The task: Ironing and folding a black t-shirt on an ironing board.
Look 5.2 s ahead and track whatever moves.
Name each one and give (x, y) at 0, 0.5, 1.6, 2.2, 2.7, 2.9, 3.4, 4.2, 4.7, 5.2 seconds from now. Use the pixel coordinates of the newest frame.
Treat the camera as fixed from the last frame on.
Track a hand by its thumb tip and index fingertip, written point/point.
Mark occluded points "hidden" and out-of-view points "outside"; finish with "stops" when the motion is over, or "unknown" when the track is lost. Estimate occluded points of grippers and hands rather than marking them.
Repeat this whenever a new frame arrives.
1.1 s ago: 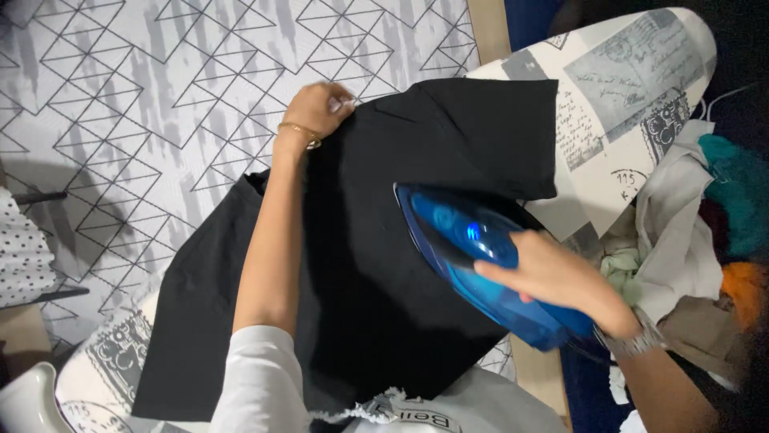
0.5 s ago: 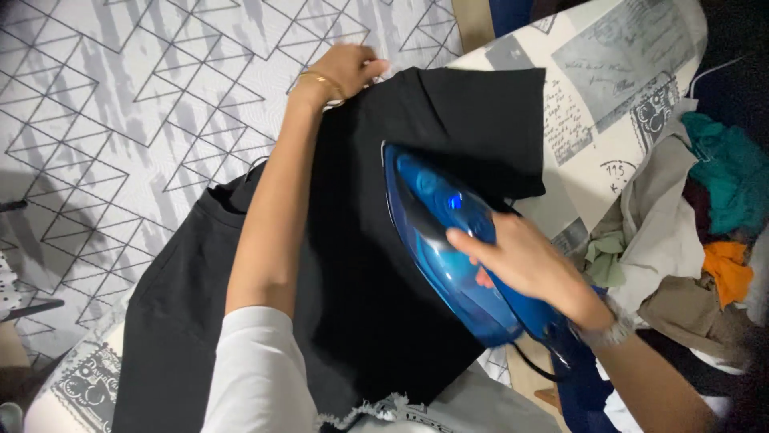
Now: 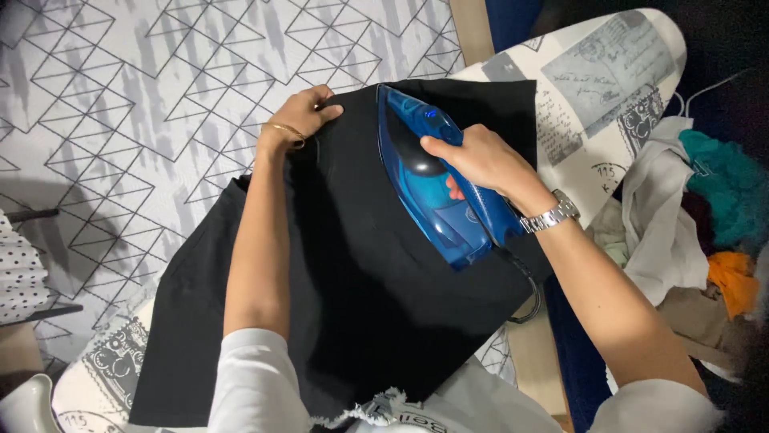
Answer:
blue steam iron: (442, 178) (426, 184) (479, 209) (448, 295) (515, 237) (494, 269) (576, 254) (567, 232) (482, 265) (444, 238)
black t-shirt: (348, 259) (334, 260) (342, 252) (353, 239) (415, 260) (415, 260) (424, 231) (403, 211) (412, 154) (391, 178)
left hand: (340, 112)/(332, 107) (326, 103)/(321, 117) (322, 82)/(313, 88) (316, 76)/(303, 80) (231, 270)/(195, 265) (275, 292)/(249, 288) (293, 302)/(278, 312) (295, 314)/(292, 322) (318, 317)/(321, 321) (217, 246)/(213, 243)
right hand: (426, 142)/(454, 175) (407, 159)/(437, 187) (465, 189)/(495, 211) (438, 326)/(472, 309) (508, 239)/(543, 247) (486, 294)/(521, 279) (563, 273)/(592, 260) (559, 234)/(593, 229) (469, 289)/(501, 262) (420, 211)/(463, 238)

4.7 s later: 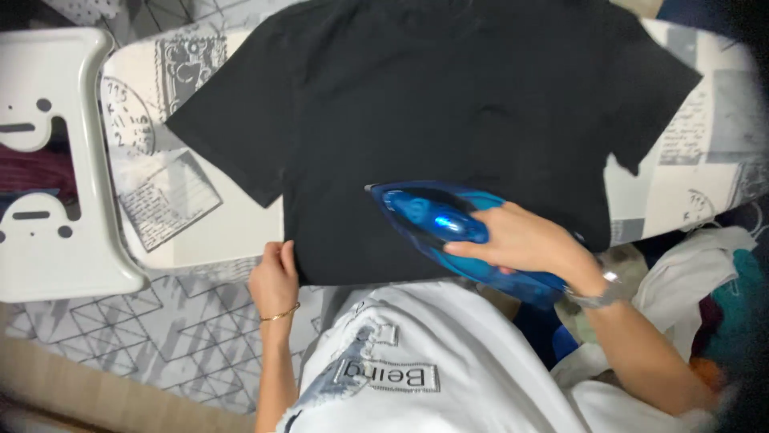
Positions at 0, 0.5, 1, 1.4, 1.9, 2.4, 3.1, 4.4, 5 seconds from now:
blue steam iron: (463, 238) (431, 192) (397, 174) (366, 121) (361, 114) (352, 137) (425, 168) outside outside
black t-shirt: (439, 132) (420, 129) (415, 158) (412, 152) (424, 142) (431, 145) (434, 141) (552, 138) (619, 150)
left hand: (284, 244)/(282, 253) (241, 114)/(238, 110) (305, 59)/(297, 56) (300, 39)/(285, 43) (286, 47)/(273, 52) (277, 50)/(270, 64) (283, 47)/(274, 62) (394, 239)/(375, 239) (406, 225)/(399, 230)
right hand: (446, 249)/(477, 247) (435, 163)/(457, 208) (403, 157)/(424, 202) (373, 99)/(400, 151) (358, 89)/(394, 134) (347, 127)/(388, 177) (433, 153)/(445, 202) outside outside

